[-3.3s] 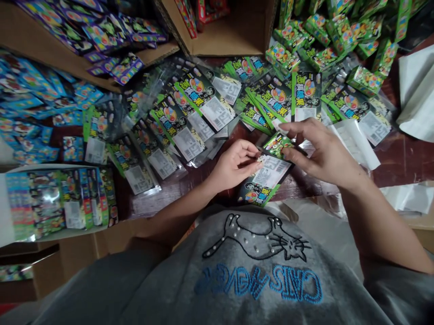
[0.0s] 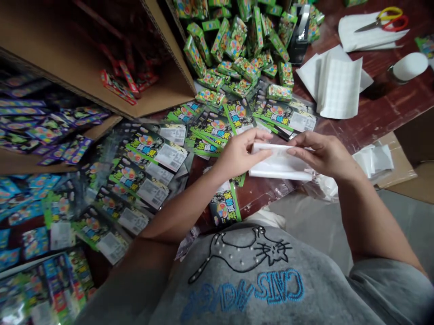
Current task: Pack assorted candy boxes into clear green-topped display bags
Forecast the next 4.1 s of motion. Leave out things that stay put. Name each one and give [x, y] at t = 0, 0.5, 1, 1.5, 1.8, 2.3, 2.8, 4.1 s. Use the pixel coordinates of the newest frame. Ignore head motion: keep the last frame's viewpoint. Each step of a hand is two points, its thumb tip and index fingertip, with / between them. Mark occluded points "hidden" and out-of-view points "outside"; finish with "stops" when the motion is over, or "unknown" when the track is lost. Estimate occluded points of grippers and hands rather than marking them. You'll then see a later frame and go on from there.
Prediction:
clear green-topped display bag: [224, 200] [224, 200] [224, 200] [215, 204] [205, 210] [209, 213] [211, 212] [210, 223]
curled white sticker sheet: [281, 162] [267, 166] [265, 167] [259, 176] stops
left hand: [271, 152]/[269, 139] [264, 147]/[258, 151] [254, 163]/[244, 145] [206, 180]/[207, 176] [198, 194]/[200, 186] [203, 190]/[206, 188] [206, 193]/[205, 188] [199, 220]/[194, 203]
right hand: [288, 155]/[287, 150] [282, 153]/[280, 158] [291, 132]/[294, 130] [211, 180]/[202, 144] [207, 187]/[196, 146] [199, 198]/[180, 158] [208, 188]/[186, 163] [214, 210]/[208, 180]

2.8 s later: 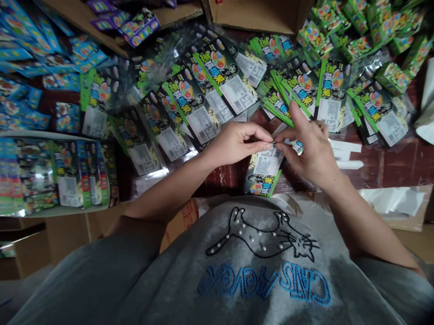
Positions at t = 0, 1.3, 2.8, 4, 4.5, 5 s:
clear green-topped display bag: [264, 171] [256, 181] [248, 194] [237, 192] [71, 186] hidden
stack of filled display bags: [51, 175] [51, 175] [51, 175] [51, 175] [26, 182] outside
left hand: [275, 149]/[269, 144] [249, 173]/[249, 154] [254, 178]/[255, 170] [227, 174]/[232, 172] [86, 184]/[54, 166] [46, 192]/[35, 171]
right hand: [276, 146]/[281, 105] [269, 170]/[301, 135] unknown

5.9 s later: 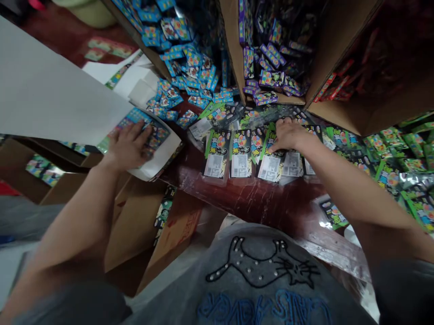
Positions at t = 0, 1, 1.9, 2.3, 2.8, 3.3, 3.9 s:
clear green-topped display bag: [271, 155] [281, 154] [287, 201] [273, 179] [263, 169] [260, 171] [241, 181]
left hand: [157, 151]/[154, 128] [277, 143]/[281, 139] [294, 211]/[290, 192] [272, 171]/[269, 170] [254, 176]/[251, 181] [250, 173]/[248, 177] [232, 98]/[231, 98]
right hand: [268, 153]/[277, 128] [284, 149]/[293, 121] [302, 201]/[298, 205] [283, 166]/[281, 175] [269, 184]/[272, 180] [270, 188]/[272, 183] [266, 102]/[260, 103]

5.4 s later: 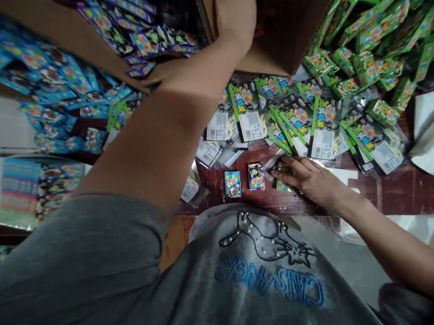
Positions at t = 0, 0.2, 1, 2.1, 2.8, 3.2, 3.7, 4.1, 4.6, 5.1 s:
clear green-topped display bag: [190, 183] [190, 183] [190, 183] [193, 197] [198, 204] [204, 204] [208, 201] [207, 200] [214, 195] [217, 195]
blue candy box: [233, 184] [233, 184] [233, 184] [233, 184] [236, 187] [243, 188] [231, 186] [238, 197] [238, 191] hidden
purple candy box: [256, 176] [256, 176] [256, 176] [256, 176] [256, 176] [256, 176] [256, 176] [256, 176] [256, 176] [246, 196]
red candy box: hidden hidden [283, 178] [267, 164] stops
green candy box: [284, 179] [284, 179] [298, 177] hidden [287, 185] stops
left hand: outside [262, 8]/[254, 3] [282, 167]/[294, 171] [213, 208]/[202, 177] [214, 215]/[203, 187] [218, 216]/[208, 188] [221, 209]/[204, 185] [221, 209]/[211, 183] [225, 209]/[222, 181] [228, 208]/[227, 181]
right hand: [297, 181]/[272, 175] [281, 189]/[281, 158] [286, 188]/[301, 147] [249, 178]/[273, 151] [235, 200]/[222, 170] [231, 201]/[235, 172] [226, 191]/[227, 168] [235, 199]/[236, 187] [250, 207]/[249, 168] [251, 206]/[234, 186]

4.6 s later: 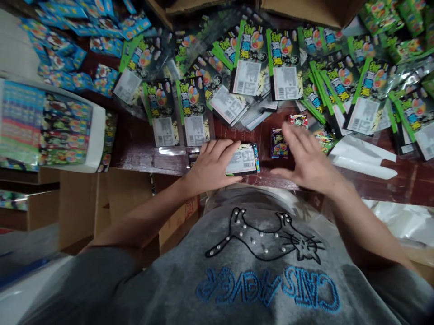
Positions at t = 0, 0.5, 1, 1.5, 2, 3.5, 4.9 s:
clear green-topped display bag: [228, 160] [232, 160] [241, 157] [240, 152] [245, 159] [295, 157] [326, 166]
purple candy box: [279, 143] [267, 160] [274, 157] hidden hidden hidden hidden
red candy box: [298, 123] [298, 123] [298, 123] [295, 131] [275, 159] hidden hidden
left hand: [238, 176]/[241, 143] [242, 174]/[247, 143] [252, 172]/[256, 138] [249, 169]/[253, 136] [254, 173]/[258, 142] [289, 144]/[298, 119] [325, 151]/[320, 149]
right hand: [270, 171]/[278, 125] [270, 173]/[256, 147] [268, 175]/[266, 138] [291, 149]/[290, 108] [272, 176]/[274, 131] [313, 146]/[308, 131] [356, 162]/[342, 169]

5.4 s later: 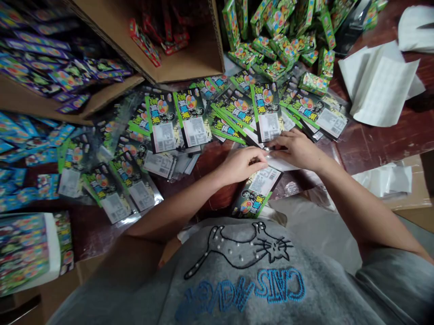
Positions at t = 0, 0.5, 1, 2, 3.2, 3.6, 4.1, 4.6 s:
clear green-topped display bag: [257, 190] [257, 187] [249, 191] [222, 193] [229, 206] [229, 210] [226, 211] [73, 246]
left hand: [265, 164]/[264, 167] [263, 162]/[262, 164] [249, 171]/[251, 168] [214, 199]/[205, 185] [223, 181]/[221, 181] [227, 191]/[225, 189] [225, 189]/[225, 190] [35, 249]/[31, 236]
right hand: [270, 153]/[266, 149] [277, 141]/[279, 142] [259, 171]/[253, 140] [235, 175]/[249, 137] [235, 182]/[246, 134] [251, 191]/[245, 154] [234, 190]/[231, 179] [147, 215]/[123, 192]

